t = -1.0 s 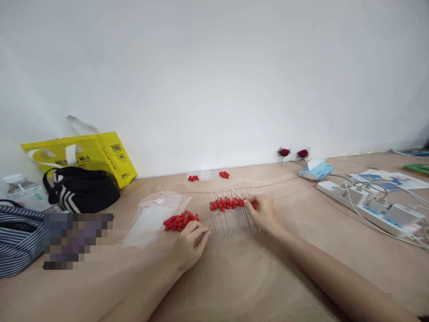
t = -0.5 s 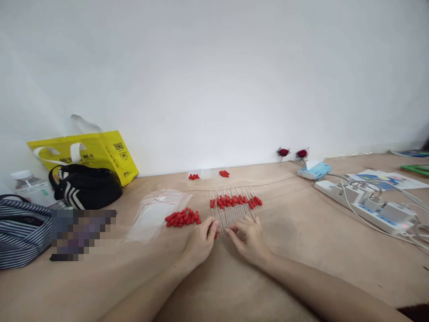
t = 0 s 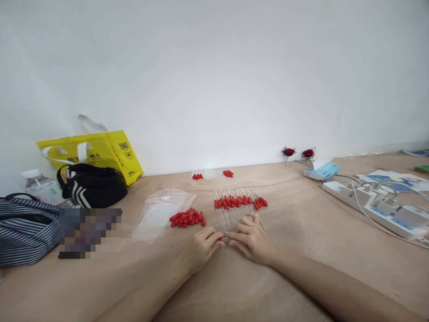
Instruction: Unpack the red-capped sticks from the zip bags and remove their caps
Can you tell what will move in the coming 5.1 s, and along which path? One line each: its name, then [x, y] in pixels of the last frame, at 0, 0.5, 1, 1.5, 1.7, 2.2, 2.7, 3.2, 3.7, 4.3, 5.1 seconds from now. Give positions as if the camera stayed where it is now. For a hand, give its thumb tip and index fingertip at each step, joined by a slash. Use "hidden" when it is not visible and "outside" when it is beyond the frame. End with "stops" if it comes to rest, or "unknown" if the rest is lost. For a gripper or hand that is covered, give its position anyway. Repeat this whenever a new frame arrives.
clear thin stick: [231, 242] [231, 244] [238, 235] [239, 213] [232, 216] hidden hidden hidden hidden hidden hidden
red cap: [221, 243] [221, 245] [215, 240] [185, 200] [185, 203] hidden hidden hidden hidden hidden hidden
clear thin stick: hidden hidden hidden hidden hidden hidden hidden [253, 196] [242, 207] [240, 222] [242, 230]
red cap: hidden hidden hidden hidden hidden hidden hidden [257, 205] [245, 212] [225, 225] [219, 230]
left hand: [222, 241]/[223, 239] [218, 242]/[216, 252] [212, 238]/[213, 248] [186, 200]/[187, 198] [187, 204]/[185, 204] [225, 237]/[226, 213] [228, 236]/[228, 215] [226, 237]/[225, 215] [228, 216]/[231, 215] [226, 226]/[228, 227] [219, 232]/[221, 237]
right hand: [230, 241]/[227, 238] [235, 243]/[236, 249] [243, 236]/[242, 242] [240, 214]/[234, 213] [235, 215]/[230, 218] [225, 226]/[226, 222] [248, 203]/[248, 206] [260, 198]/[266, 202] unknown

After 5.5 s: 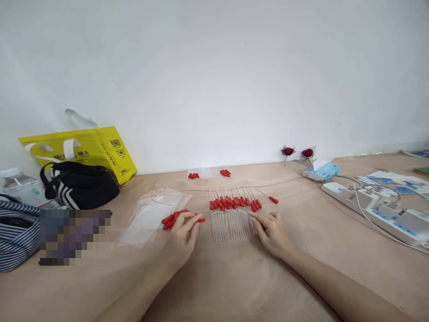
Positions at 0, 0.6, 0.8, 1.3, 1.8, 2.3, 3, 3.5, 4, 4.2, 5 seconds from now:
clear thin stick: [251, 216] [227, 221] hidden hidden hidden hidden hidden hidden hidden hidden hidden
red cap: [201, 220] [186, 215] hidden hidden hidden hidden hidden hidden hidden hidden hidden
clear thin stick: [263, 192] [263, 192] [263, 192] [263, 192] [261, 192] [245, 207] [232, 226] [232, 240] [233, 242] [245, 229] [225, 221]
red cap: [273, 199] [273, 199] [273, 199] [273, 199] [270, 197] [255, 207] [216, 232] [220, 241] [218, 242] [215, 239] hidden
left hand: [196, 224]/[202, 218] [196, 216]/[193, 213] [215, 242]/[217, 220] [220, 247]/[221, 219] [218, 245]/[218, 222] [219, 236]/[220, 220] [216, 234]/[220, 229] [220, 242]/[224, 240] [216, 243]/[221, 248] [212, 240]/[219, 237] [208, 227]/[209, 222]
right hand: [254, 220]/[246, 216] [229, 219]/[227, 225] [223, 224]/[225, 226] [219, 228]/[222, 227] [265, 196]/[269, 197] [254, 208]/[251, 214] [244, 224]/[246, 208] [233, 241]/[230, 240] [240, 241]/[239, 244] [251, 231]/[248, 231] [227, 220]/[227, 224]

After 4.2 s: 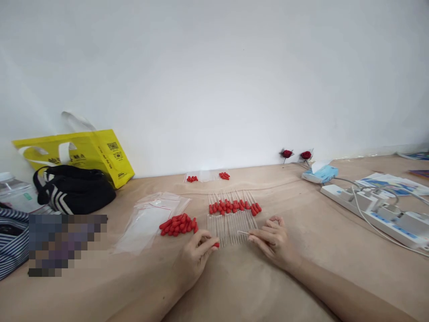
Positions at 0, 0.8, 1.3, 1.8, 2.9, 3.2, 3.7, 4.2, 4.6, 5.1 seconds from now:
clear thin stick: [246, 233] [226, 226] hidden hidden hidden hidden hidden hidden hidden hidden
clear thin stick: hidden hidden hidden hidden [222, 233] [219, 244] [217, 249] [215, 252] [204, 230] [206, 226]
red cap: hidden hidden hidden hidden [237, 232] [228, 244] [228, 248] [229, 251] [247, 226] [255, 217]
left hand: [212, 246]/[219, 242] [208, 232]/[209, 226] [215, 249]/[217, 231] [215, 249]/[217, 233] [212, 241]/[213, 223] [219, 248]/[223, 246] [217, 249]/[220, 254] [217, 251]/[220, 256] [197, 230]/[202, 230] [206, 219]/[208, 216]
right hand: [252, 236]/[249, 236] [228, 224]/[227, 228] [216, 242]/[222, 233] [260, 202]/[264, 205] [239, 232]/[234, 230] [230, 244]/[225, 240] [231, 249]/[229, 248] [233, 250]/[231, 252] [248, 229]/[245, 229] [254, 220]/[253, 220]

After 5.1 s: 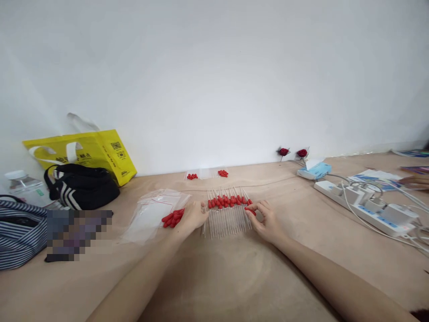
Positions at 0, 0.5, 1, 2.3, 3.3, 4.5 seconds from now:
red cap: [249, 210] [248, 212] [232, 233] [184, 193] hidden hidden
clear thin stick: hidden hidden hidden [248, 194] [225, 221] [226, 241]
red cap: hidden hidden hidden [253, 201] hidden [215, 244]
left hand: [205, 213]/[206, 211] [211, 214]/[210, 211] [228, 232]/[231, 230] [193, 202]/[194, 199] [211, 225]/[215, 227] [210, 243]/[210, 253]
right hand: [248, 212]/[247, 213] [246, 213]/[244, 213] [230, 235]/[230, 227] [249, 195]/[252, 202] [232, 226]/[233, 222] [231, 239]/[232, 241]

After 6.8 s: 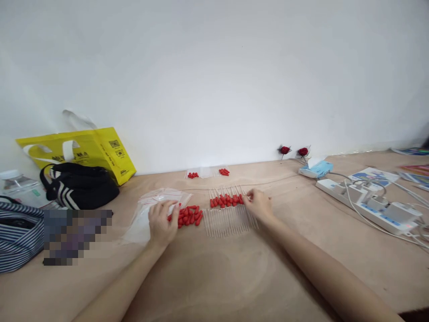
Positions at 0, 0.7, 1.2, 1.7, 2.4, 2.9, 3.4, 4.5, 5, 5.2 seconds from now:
clear thin stick: hidden [251, 187] [224, 225] [221, 234] [221, 238] [206, 210] [207, 219] hidden hidden hidden
red cap: hidden [255, 196] [246, 211] [231, 232] [232, 237] [251, 211] [258, 206] [183, 204] hidden hidden
left hand: [178, 207]/[179, 204] [211, 237]/[215, 237] [212, 236]/[212, 227] [222, 234]/[224, 235] [217, 235]/[219, 240] [203, 213]/[207, 216] [208, 213]/[208, 212] [179, 203]/[176, 205] [172, 200]/[172, 206] [171, 203]/[171, 206]
right hand: [243, 198]/[245, 199] [254, 195]/[252, 192] [245, 227]/[235, 223] [236, 233]/[227, 230] [239, 236]/[234, 237] [252, 214]/[248, 212] [257, 209]/[255, 210] [252, 200]/[251, 203] [243, 197]/[247, 201] [244, 198]/[247, 201]

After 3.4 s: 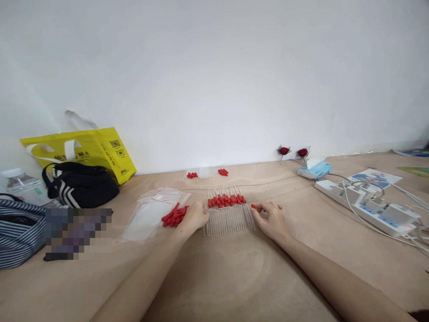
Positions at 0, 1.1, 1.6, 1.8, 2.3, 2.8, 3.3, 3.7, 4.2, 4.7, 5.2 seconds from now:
red cap: [255, 207] [181, 204] hidden hidden hidden hidden hidden hidden hidden hidden hidden
clear thin stick: hidden hidden hidden hidden [242, 198] [220, 235] [219, 238] [219, 238] [207, 220] [207, 221] hidden
red cap: hidden hidden hidden [248, 201] [241, 214] [230, 235] [229, 238] [230, 237] [244, 220] [252, 213] [242, 217]
left hand: [205, 213]/[206, 212] [177, 203]/[174, 205] [170, 200]/[170, 205] [169, 203]/[169, 206] [201, 224]/[202, 223] [216, 235]/[219, 236] [213, 235]/[215, 241] [213, 235]/[215, 241] [201, 222]/[206, 224] [203, 218]/[207, 214] [222, 226]/[219, 222]
right hand: [254, 209]/[252, 210] [249, 201]/[249, 204] [241, 198]/[245, 202] [242, 199]/[245, 201] [246, 199]/[244, 202] [230, 237]/[227, 232] [232, 238]/[231, 236] [232, 238]/[233, 239] [243, 222]/[241, 223] [250, 213]/[250, 217] [240, 220]/[240, 224]

